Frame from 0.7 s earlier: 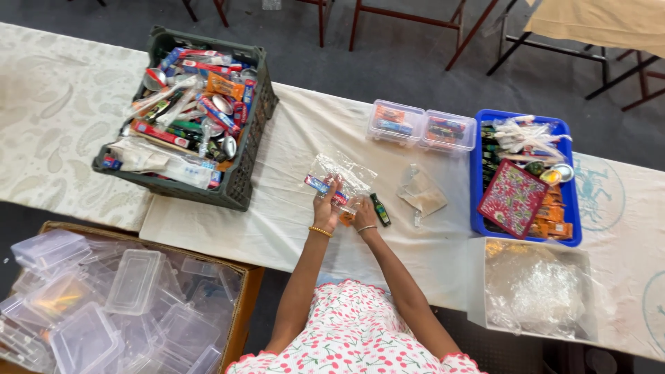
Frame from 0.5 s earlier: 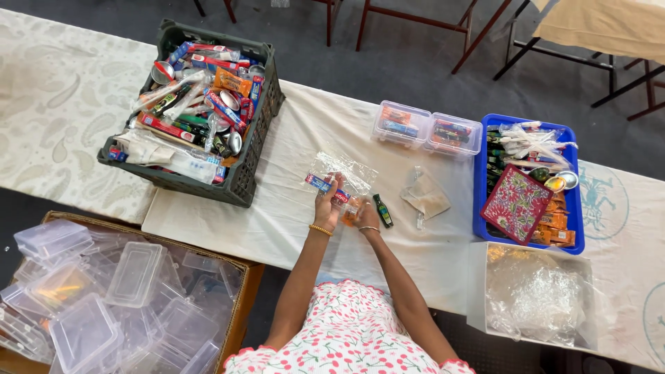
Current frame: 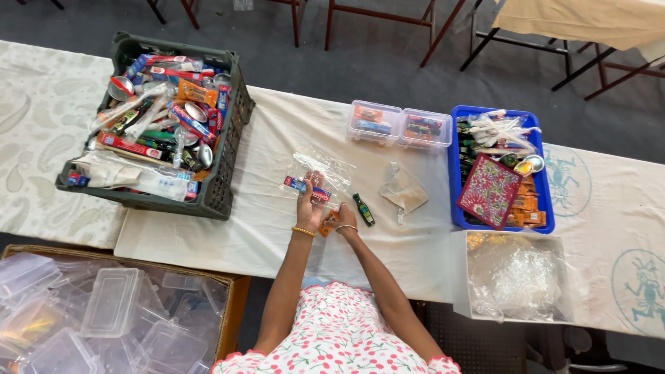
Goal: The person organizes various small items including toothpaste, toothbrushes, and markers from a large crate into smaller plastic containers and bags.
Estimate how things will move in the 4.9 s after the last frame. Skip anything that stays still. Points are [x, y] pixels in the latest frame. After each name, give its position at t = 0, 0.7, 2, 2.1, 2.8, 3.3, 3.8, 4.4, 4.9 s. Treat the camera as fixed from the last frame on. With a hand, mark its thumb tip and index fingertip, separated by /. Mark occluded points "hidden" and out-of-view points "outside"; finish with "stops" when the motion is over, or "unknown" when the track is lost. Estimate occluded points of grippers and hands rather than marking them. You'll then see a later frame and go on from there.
clear plastic bag with toothpaste box: [319, 179] [327, 176] [329, 186] [331, 187] [318, 191] [323, 187] [330, 186] [329, 188] [337, 186]
orange sachet: [328, 223] [363, 193] [321, 184] [323, 185] [311, 187] [317, 185] [321, 184] [329, 176] [337, 172]
small dark green bottle: [364, 210] [364, 210] [359, 209] [359, 211] [382, 194] [362, 200] [347, 205] [337, 198] [331, 188]
left hand: [308, 181]/[311, 170] [314, 182]/[317, 168] [325, 190]/[323, 184] [326, 191]/[324, 185] [319, 191]/[314, 187] [322, 190]/[320, 185] [322, 191]/[323, 184] [315, 188]/[324, 180] [321, 186]/[332, 180]
right hand: [326, 223]/[342, 207] [373, 193]/[371, 190] [358, 212]/[371, 201] [355, 221]/[368, 204] [385, 196]/[393, 192] [370, 201]/[374, 197] [360, 208]/[361, 204] [351, 211]/[354, 207] [351, 212]/[351, 212]

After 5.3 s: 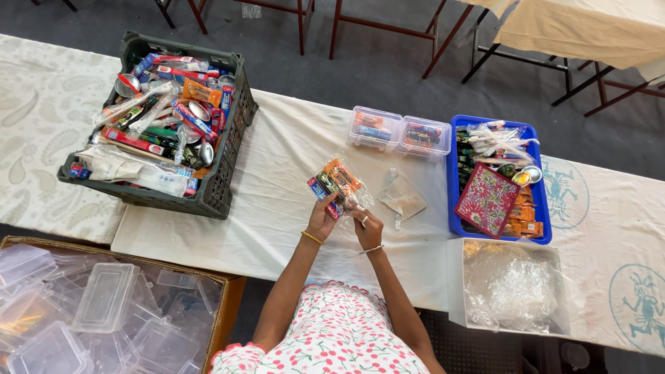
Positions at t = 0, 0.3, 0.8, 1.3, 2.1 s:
clear plastic bag with toothpaste box: [340, 188] [341, 188] [343, 194] [359, 202] [353, 213]
orange sachet: [342, 176] [343, 177] [349, 183] [372, 209] [366, 220]
small dark green bottle: [330, 187] [331, 187] [335, 192] [358, 203] [351, 215]
left hand: [333, 192]/[336, 188] [334, 192]/[337, 186] [336, 195]/[340, 189] [329, 186]/[338, 185] [347, 202]/[346, 188]
right hand: [351, 213]/[348, 211] [353, 211]/[354, 210] [367, 203]/[378, 181] [368, 197]/[367, 197] [371, 202]/[367, 197]

